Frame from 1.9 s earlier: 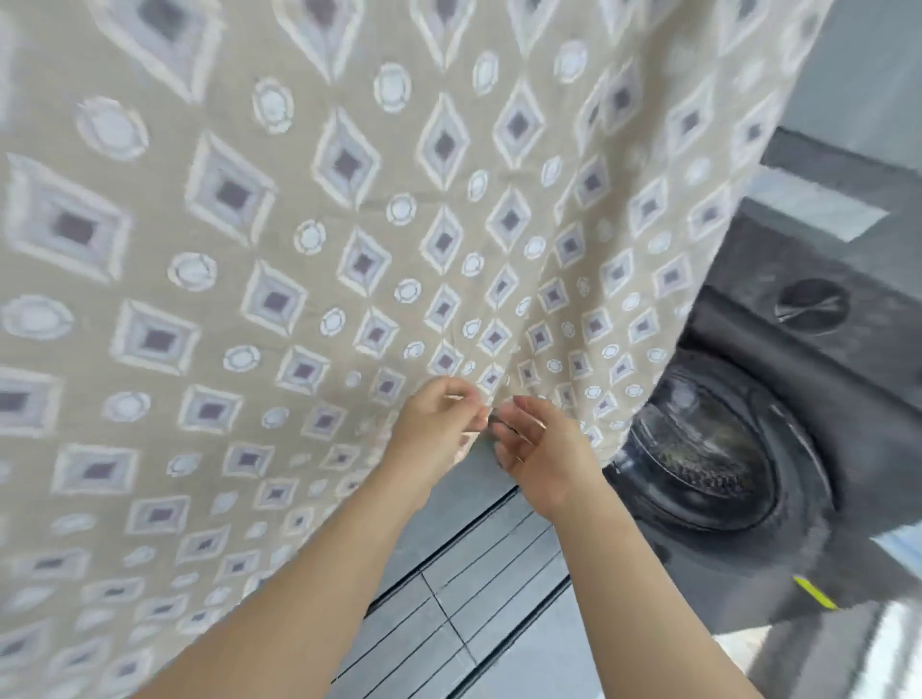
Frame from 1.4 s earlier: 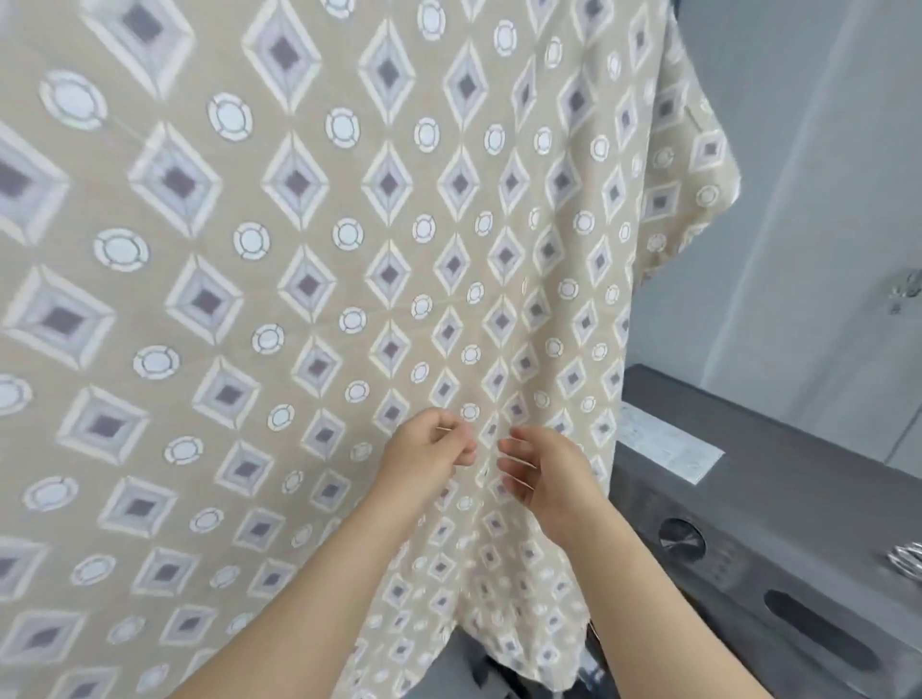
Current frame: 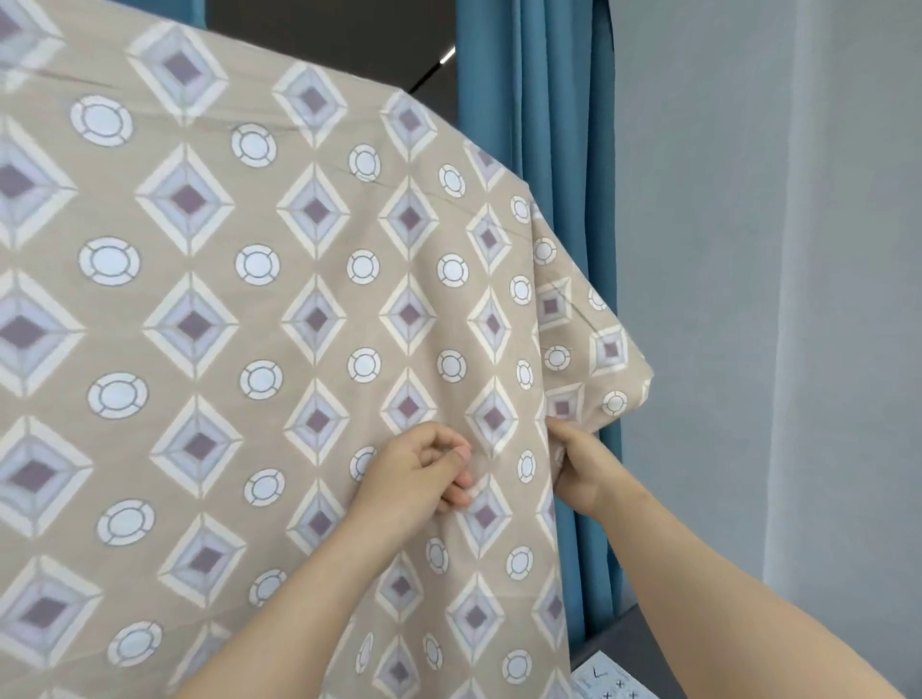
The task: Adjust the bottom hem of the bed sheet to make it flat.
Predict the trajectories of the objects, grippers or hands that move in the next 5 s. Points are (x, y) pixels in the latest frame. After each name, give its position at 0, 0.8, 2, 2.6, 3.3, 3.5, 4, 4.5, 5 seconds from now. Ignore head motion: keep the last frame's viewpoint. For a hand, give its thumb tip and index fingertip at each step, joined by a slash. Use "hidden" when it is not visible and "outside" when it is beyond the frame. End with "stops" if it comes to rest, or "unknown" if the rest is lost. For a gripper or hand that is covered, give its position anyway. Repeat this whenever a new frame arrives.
beige diamond-patterned bed sheet: (288, 375) (362, 360) outside outside outside outside outside outside outside
left hand: (464, 446)/(471, 453) (531, 322)/(541, 325) (318, 288)/(323, 279) unknown
right hand: (528, 418)/(516, 417) (759, 270)/(755, 275) (430, 263)/(421, 242) unknown

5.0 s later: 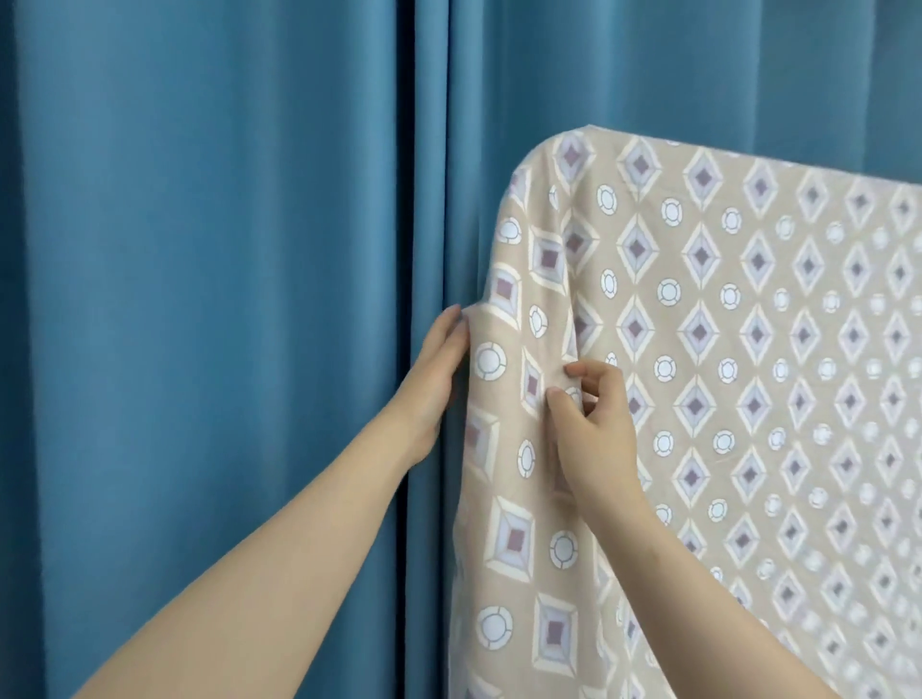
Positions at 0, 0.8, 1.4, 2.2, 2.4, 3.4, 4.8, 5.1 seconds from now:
beige diamond-patterned bed sheet: (691, 418) (743, 427) (726, 414) (692, 416) (685, 418) (544, 409) (501, 365) (494, 357)
left hand: (477, 314)/(481, 312) (533, 370)/(552, 428) (418, 305)/(425, 334) unknown
right hand: (551, 386)/(557, 366) (560, 385)/(563, 362) (563, 378)/(560, 390) (567, 384)/(571, 405) (571, 385)/(576, 409) (469, 342)/(462, 315) (415, 319)/(397, 290) (330, 260)/(314, 244)

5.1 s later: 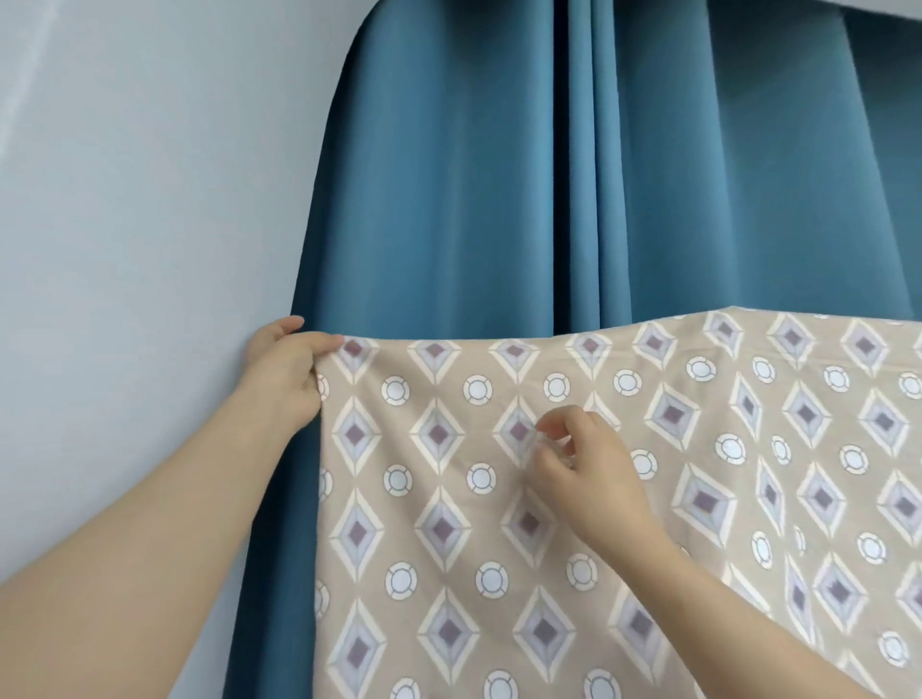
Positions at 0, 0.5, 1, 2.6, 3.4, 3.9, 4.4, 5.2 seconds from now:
beige diamond-patterned bed sheet: (634, 504) (639, 504) (743, 559) outside outside outside outside outside
left hand: (342, 344)/(315, 317) (309, 310)/(329, 307) (512, 506)/(437, 445) (712, 545)/(781, 597) outside unknown
right hand: (539, 440)/(527, 427) (537, 437)/(527, 420) (681, 507)/(708, 479) (767, 618)/(754, 583) outside outside outside outside

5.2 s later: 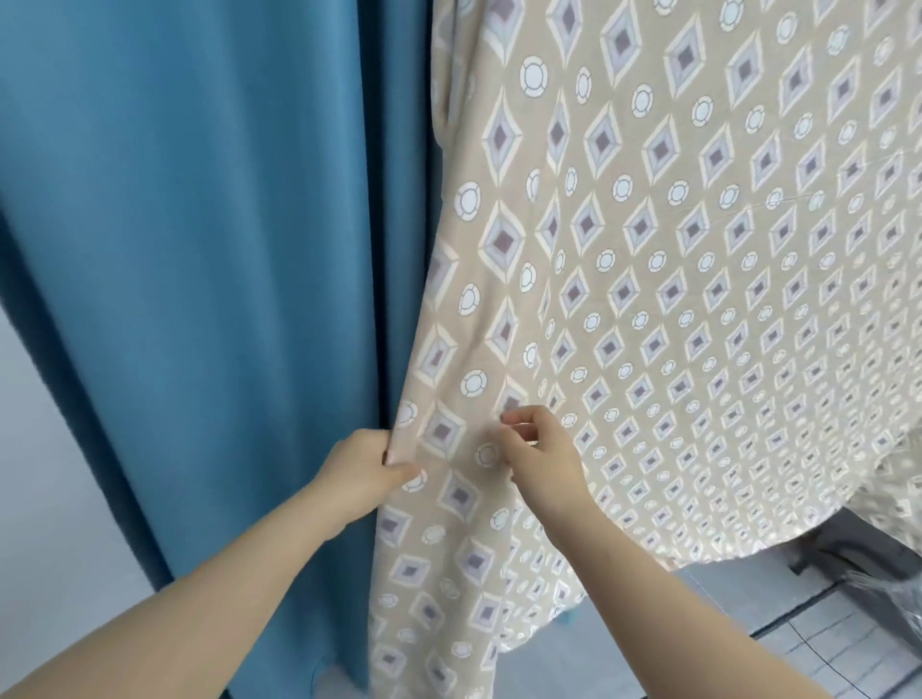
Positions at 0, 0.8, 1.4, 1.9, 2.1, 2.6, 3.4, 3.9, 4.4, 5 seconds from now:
beige diamond-patterned bed sheet: (648, 288) (644, 373) (644, 373) (644, 373) (644, 373) (644, 373) (644, 373) outside outside outside
left hand: (418, 457)/(425, 459) (554, 549)/(571, 544) (687, 582)/(703, 584) outside outside outside outside outside outside outside
right hand: (494, 422)/(494, 415) (602, 547)/(598, 543) (748, 609)/(746, 605) outside outside outside outside outside outside outside

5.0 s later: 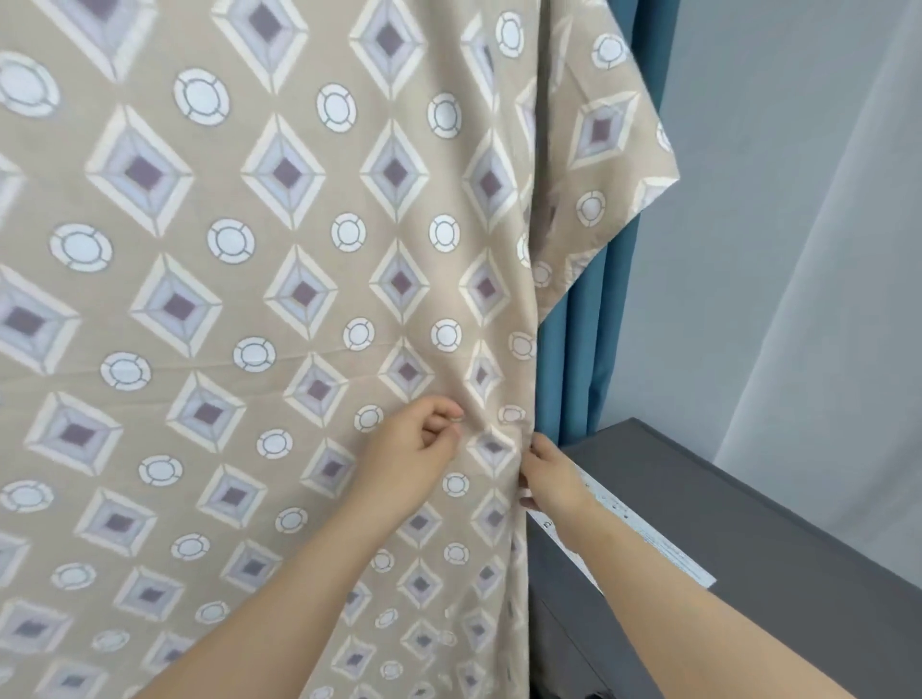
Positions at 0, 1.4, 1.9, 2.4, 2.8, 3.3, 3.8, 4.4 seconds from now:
beige diamond-patterned bed sheet: (288, 331) (276, 430) (278, 417) (264, 346) (248, 255) (246, 122) (185, 80) (214, 79)
left hand: (456, 425)/(469, 416) (470, 530)/(446, 516) (472, 525)/(449, 510) (452, 377)/(439, 363) (451, 283)/(446, 259) (476, 82)/(479, 61) (400, 24)/(401, 6) (468, 56)/(475, 39)
right hand: (512, 446)/(501, 452) (461, 555)/(442, 562) (448, 562)/(443, 570) (481, 356)/(473, 372) (517, 282)/(504, 297) (548, 63)/(594, 54) outside/(481, 8) (518, 32)/(509, 65)

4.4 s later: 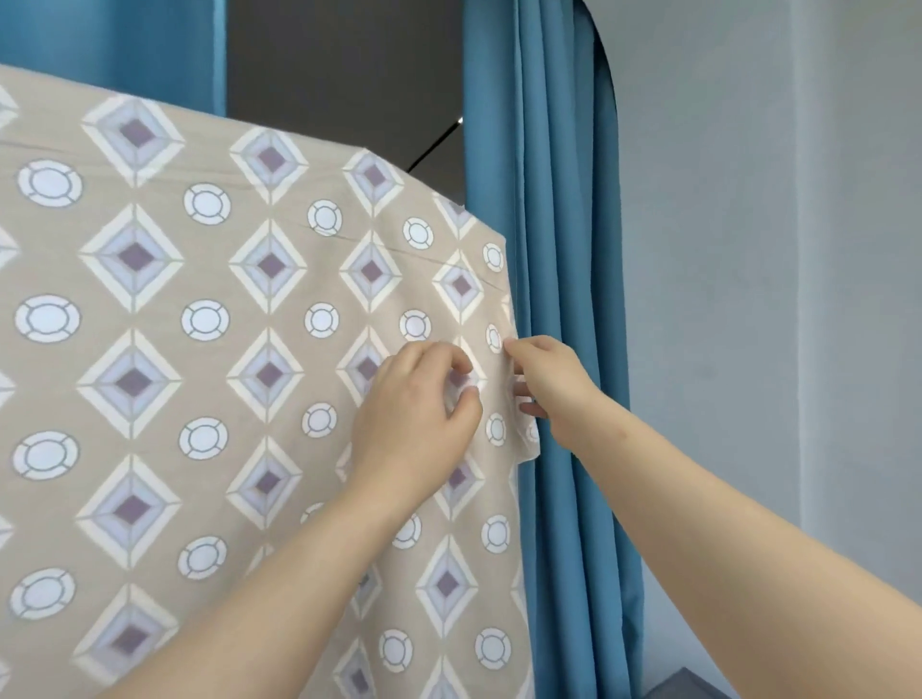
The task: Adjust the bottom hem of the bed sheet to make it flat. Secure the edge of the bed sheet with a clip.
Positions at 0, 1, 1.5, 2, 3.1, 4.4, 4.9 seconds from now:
beige diamond-patterned bed sheet: (259, 404) outside stops
metal spring clip: hidden hidden outside outside outside outside (507, 615)
metal spring clip: hidden hidden hidden outside outside outside (620, 688)
left hand: (471, 381)/(475, 367) outside outside outside outside outside (546, 577)/(523, 524)
right hand: (507, 344)/(502, 362) outside outside outside outside outside (624, 576)/(629, 582)

